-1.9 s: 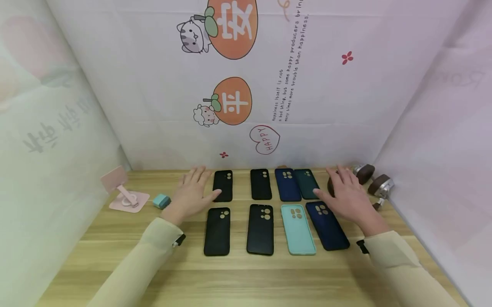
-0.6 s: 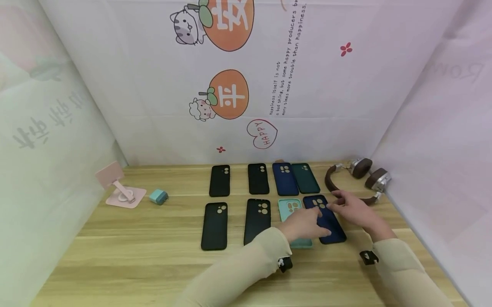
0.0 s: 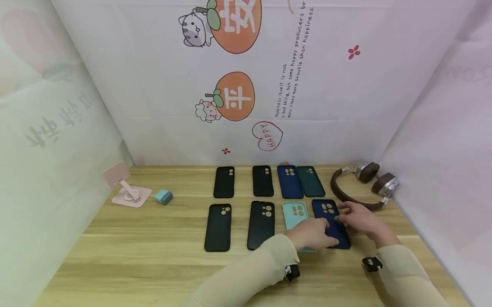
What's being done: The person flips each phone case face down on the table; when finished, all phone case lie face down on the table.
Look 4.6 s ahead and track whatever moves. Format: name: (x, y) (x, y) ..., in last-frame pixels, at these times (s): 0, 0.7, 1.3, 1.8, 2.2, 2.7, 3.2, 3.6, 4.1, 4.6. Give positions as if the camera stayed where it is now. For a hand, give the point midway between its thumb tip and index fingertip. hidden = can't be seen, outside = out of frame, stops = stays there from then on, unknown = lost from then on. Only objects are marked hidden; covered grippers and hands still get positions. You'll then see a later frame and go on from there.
navy blue phone case: (331, 223) (330, 219) (328, 218) (329, 210) (329, 200) (328, 198) (332, 204) (334, 213) (333, 219) (329, 220)
left hand: (340, 235) (335, 224) (343, 220) (340, 211) (338, 204) (330, 191) (329, 198) (328, 205) (334, 211) (323, 202)
right hand: (343, 213) (346, 206) (342, 203) (339, 201) (337, 198) (338, 195) (344, 201) (345, 209) stops

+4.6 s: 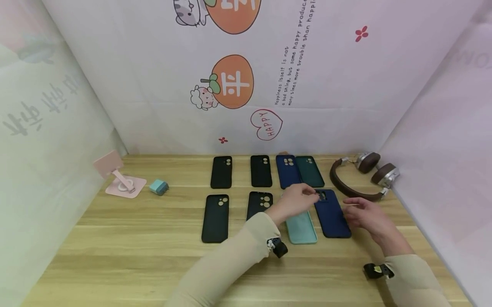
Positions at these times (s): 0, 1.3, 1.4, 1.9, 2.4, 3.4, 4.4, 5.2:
mint green phone case: (299, 219) (299, 219) (300, 219) (298, 218) (294, 216) (298, 207) (298, 216) (295, 215)
left hand: (323, 195) (306, 219) (305, 217) (305, 208) (302, 206) (295, 200) (298, 208) (257, 205)
right hand: (348, 204) (314, 207) (315, 206) (310, 204) (305, 205) (313, 202) (313, 202) (276, 207)

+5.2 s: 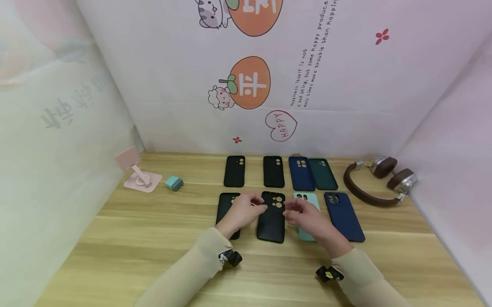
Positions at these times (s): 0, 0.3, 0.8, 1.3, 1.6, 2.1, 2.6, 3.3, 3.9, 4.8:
large black phone case: (271, 217) (271, 217) (271, 215) (269, 211) (266, 211) (269, 204) (272, 201) (274, 209) (273, 214) (273, 214)
left hand: (270, 204) (272, 210) (273, 210) (276, 205) (276, 204) (276, 203) (272, 192) (269, 201) (271, 204) (226, 200)
right hand: (289, 207) (288, 208) (290, 205) (286, 203) (280, 206) (277, 205) (282, 203) (288, 207) (294, 209) (253, 212)

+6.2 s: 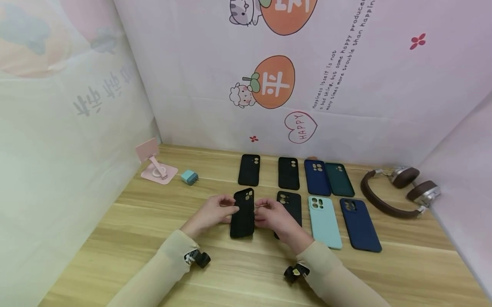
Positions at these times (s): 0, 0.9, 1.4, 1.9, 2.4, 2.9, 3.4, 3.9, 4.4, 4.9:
left hand: (242, 205) (245, 202) (241, 195) (240, 203) (241, 208) (243, 201) (257, 180) (253, 170) stops
right hand: (260, 208) (249, 214) (254, 208) (260, 207) (263, 208) (266, 208) (269, 191) (268, 171) (266, 165) (266, 164)

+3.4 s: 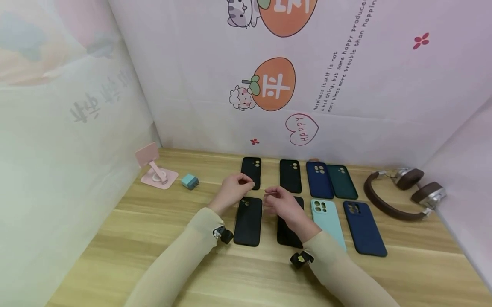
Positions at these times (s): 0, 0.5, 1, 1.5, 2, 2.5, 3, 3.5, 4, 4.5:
small black phone case: (251, 173) (251, 173) (251, 172) (251, 172) (251, 170) (248, 168) (253, 158) (251, 162) (248, 171) (249, 173)
left hand: (258, 184) (254, 173) (252, 171) (251, 170) (255, 168) (253, 169) (251, 159) (246, 166) (245, 172) (247, 170)
right hand: (270, 194) (269, 174) (268, 168) (267, 167) (266, 164) (257, 166) (262, 163) (264, 164) (262, 171) (271, 170)

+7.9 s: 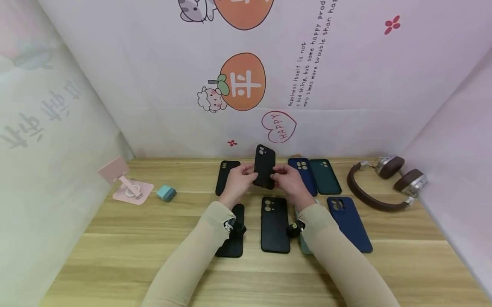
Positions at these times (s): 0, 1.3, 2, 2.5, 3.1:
small black phone case: (264, 167) (265, 178) stops
left hand: (261, 169) (264, 178) (289, 178) (290, 177) (298, 178)
right hand: (277, 172) (281, 176) (301, 175) (292, 176) (309, 171)

